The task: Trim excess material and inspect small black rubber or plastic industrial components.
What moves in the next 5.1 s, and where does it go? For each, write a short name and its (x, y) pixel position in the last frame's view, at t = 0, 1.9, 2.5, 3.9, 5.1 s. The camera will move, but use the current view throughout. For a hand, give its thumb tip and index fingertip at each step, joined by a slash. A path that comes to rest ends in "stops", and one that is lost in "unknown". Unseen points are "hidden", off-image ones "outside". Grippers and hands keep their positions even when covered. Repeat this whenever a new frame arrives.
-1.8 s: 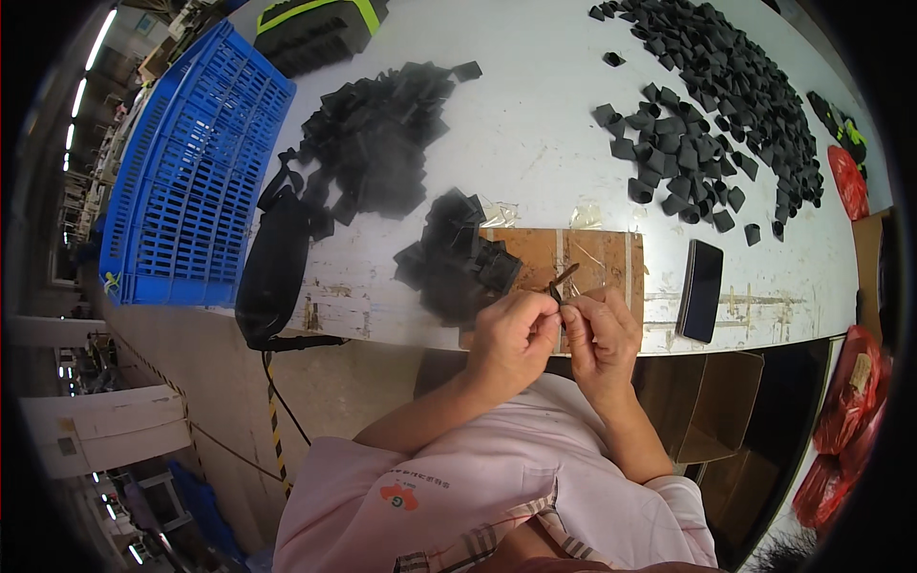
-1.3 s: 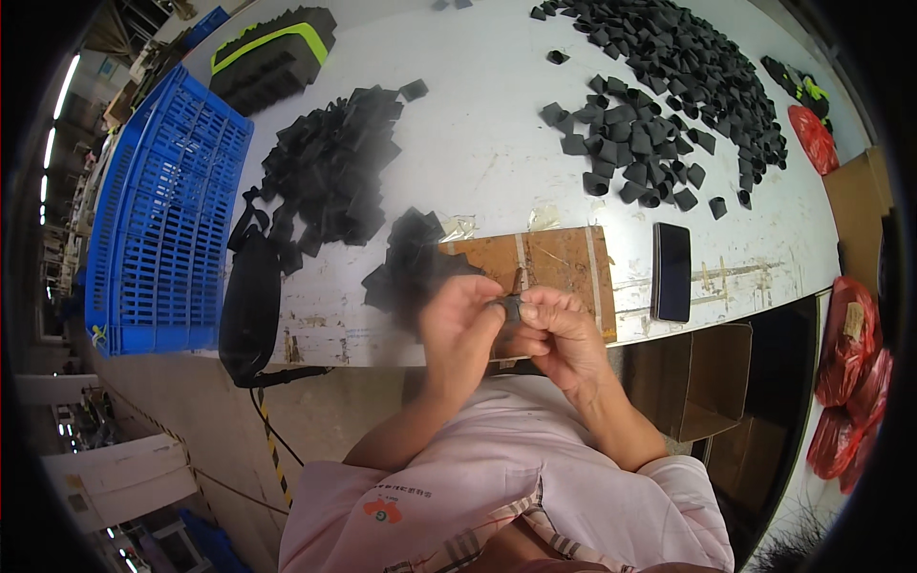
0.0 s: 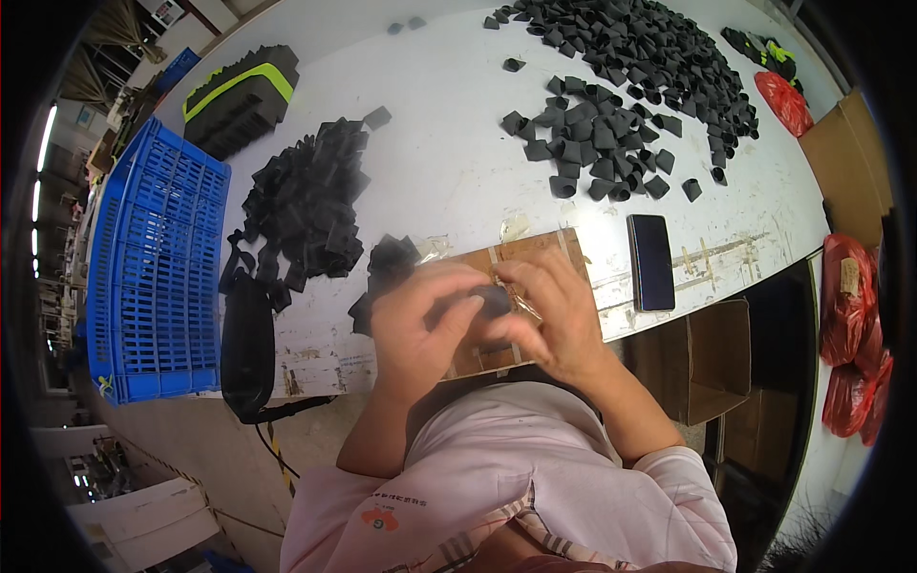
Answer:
small black fabric sleeve: (489, 301) (484, 269) (479, 287) (476, 294) hidden
left hand: (472, 301)/(472, 280) (443, 257)/(451, 251) (442, 277)/(446, 272) (462, 295)/(469, 285) (340, 307)/(332, 307)
right hand: (488, 309)/(509, 267) (516, 269)/(499, 272) (487, 305)/(487, 281) (485, 305)/(487, 287) (487, 345)/(495, 348)

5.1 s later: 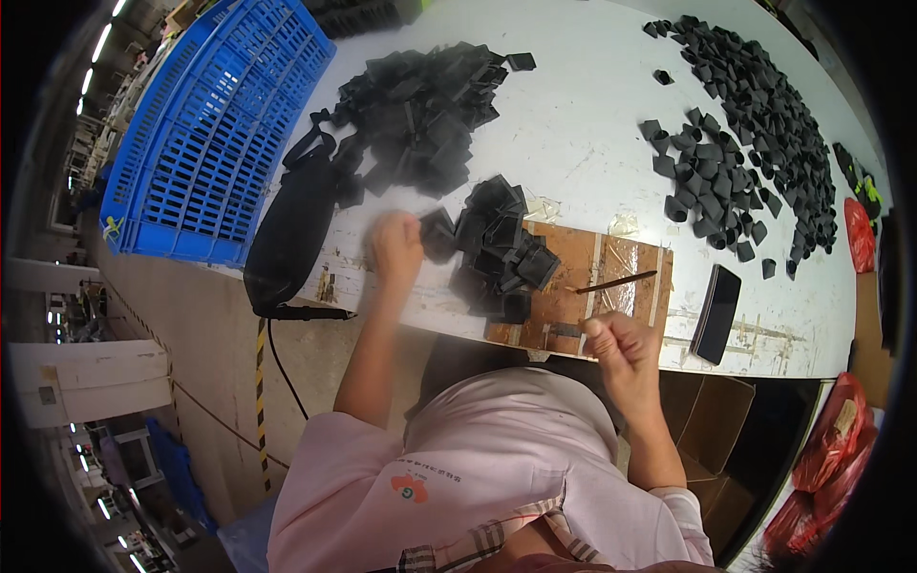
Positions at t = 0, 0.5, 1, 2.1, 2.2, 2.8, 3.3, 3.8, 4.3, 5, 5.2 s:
small black fabric sleeve: (437, 233) (551, 278) (569, 296) (598, 303) (590, 312) (612, 278) (630, 277) (606, 269) (598, 263) (618, 269) (613, 270)
left hand: (418, 227)/(410, 224) (517, 272)/(520, 263) (551, 279)/(554, 285) (588, 315)/(591, 290) (580, 305)/(583, 281) (596, 261)/(605, 246) (606, 249)/(610, 249) (577, 245)/(581, 244) (568, 242)/(572, 242) (619, 272)/(615, 263) (606, 279)/(603, 269)
right hand: (587, 328)/(585, 333) (539, 309)/(552, 297) (582, 329)/(590, 306) (605, 312)/(605, 303) (607, 313)/(607, 308) (638, 259)/(626, 283) (612, 299)/(647, 265) (622, 287)/(637, 287) (620, 277)/(635, 269) stops

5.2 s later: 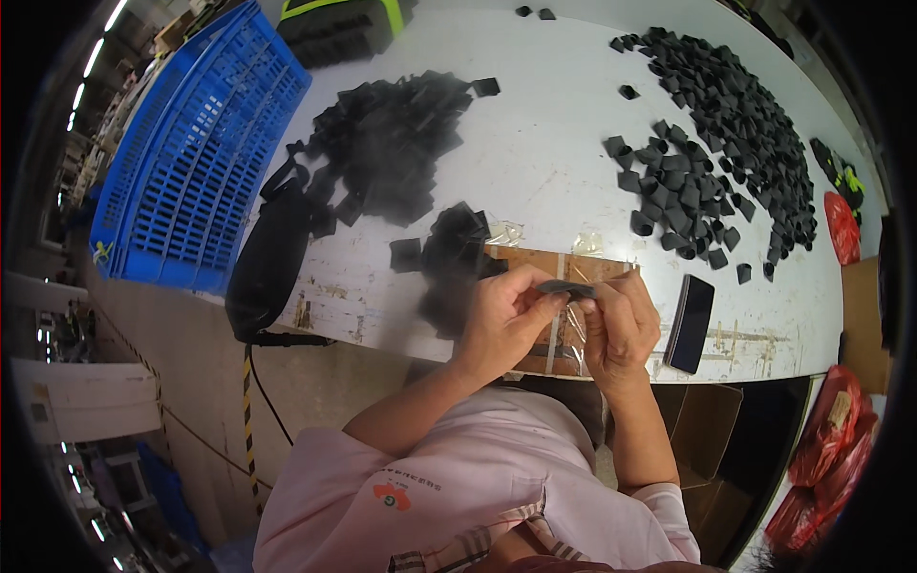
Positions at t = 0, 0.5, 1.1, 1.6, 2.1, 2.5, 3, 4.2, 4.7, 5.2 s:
small black fabric sleeve: (566, 289) (665, 247) hidden hidden hidden hidden hidden hidden hidden hidden
small black fabric sleeve: (405, 255) (442, 275) (494, 304) (544, 314) (549, 307) (551, 333) (560, 301) (555, 298) (715, 198) hidden
left hand: (560, 298)/(558, 289) (439, 249)/(434, 240) (467, 281)/(474, 278) (538, 316)/(535, 312) (537, 325)/(539, 320) (538, 329)/(540, 309) (531, 289)/(547, 265) (537, 290)/(549, 271) (518, 293)/(502, 273) (508, 338)/(514, 333)
right hand: (579, 297)/(589, 291) (675, 257)/(653, 258) (501, 327)/(522, 322) (547, 336)/(557, 329) (553, 332)/(561, 322) (566, 332)/(563, 329) (578, 276)/(572, 303) (571, 314)/(583, 301) (680, 248)/(651, 251) (548, 336)/(543, 355)

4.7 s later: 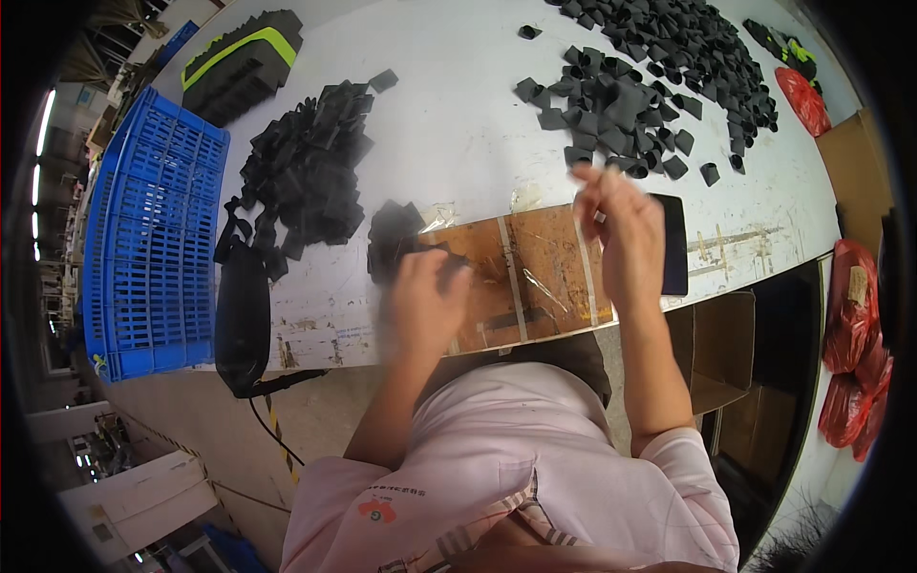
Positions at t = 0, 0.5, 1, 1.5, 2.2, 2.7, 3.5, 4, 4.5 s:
small black fabric sleeve: hidden (487, 314) (517, 303) (510, 288) (493, 309) (484, 293) (505, 280) (467, 271) (613, 115)
left hand: (464, 274)/(443, 259) (466, 322)/(470, 315) (490, 317)/(491, 303) (496, 310)/(493, 306) (480, 314)/(480, 284) (453, 290)/(455, 261) (484, 274)/(487, 254) (426, 271)/(434, 267) (451, 264)/(434, 254)
right hand: (605, 173)/(576, 187) (505, 307)/(510, 327) (526, 292)/(521, 302) (525, 301)/(539, 281) (505, 296)/(501, 294) (508, 262)/(511, 292) (490, 314)/(509, 267) (499, 275)/(500, 264) (574, 186)/(553, 203)

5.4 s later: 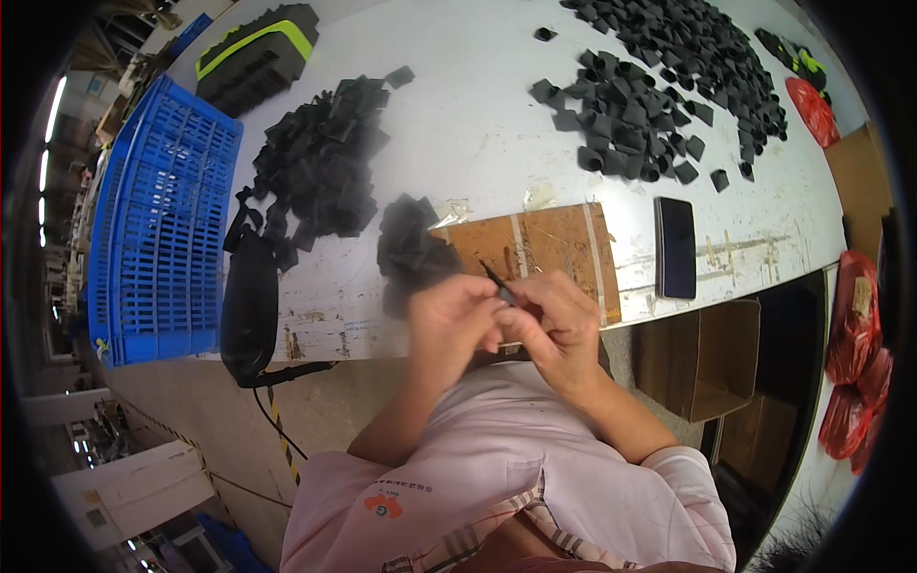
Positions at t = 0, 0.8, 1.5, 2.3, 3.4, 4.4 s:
small black fabric sleeve: (499, 284) (505, 271) (512, 268) (480, 257) hidden hidden
left hand: (497, 303)/(497, 295) (474, 261)/(487, 226) (495, 255)/(496, 241) (443, 252)/(434, 251) (517, 551)/(536, 516) (354, 540)/outside
right hand: (507, 311)/(516, 293) (530, 246)/(528, 276) (493, 302)/(523, 245) (507, 264)/(510, 239) (557, 259)/(546, 272) (519, 319)/(525, 308)

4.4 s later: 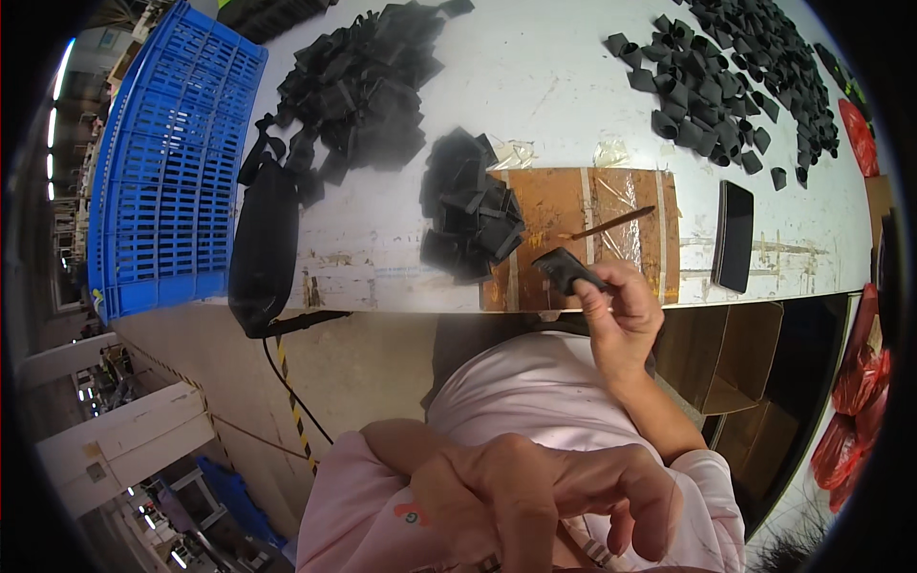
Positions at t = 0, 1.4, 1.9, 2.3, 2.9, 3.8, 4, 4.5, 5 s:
small black fabric sleeve: (567, 271) (581, 257) (581, 246) (590, 262) (597, 228) (590, 210) (593, 211) (586, 205) (592, 199)
left hand: outside (564, 262)/(560, 266) (567, 252)/(570, 249) (571, 260)/(574, 238) (555, 226)/(577, 200) (548, 204)/(555, 191) (567, 205)/(574, 184) (582, 211)/(584, 200) (569, 228)/(571, 238)
right hand: (583, 287)/(592, 276) (601, 270)/(607, 263) (587, 266)/(594, 249) (602, 254)/(602, 255) (617, 205)/(613, 239) (606, 233)/(621, 216) (608, 231)/(627, 218) (610, 228)/(623, 222) (613, 214)/(622, 215)

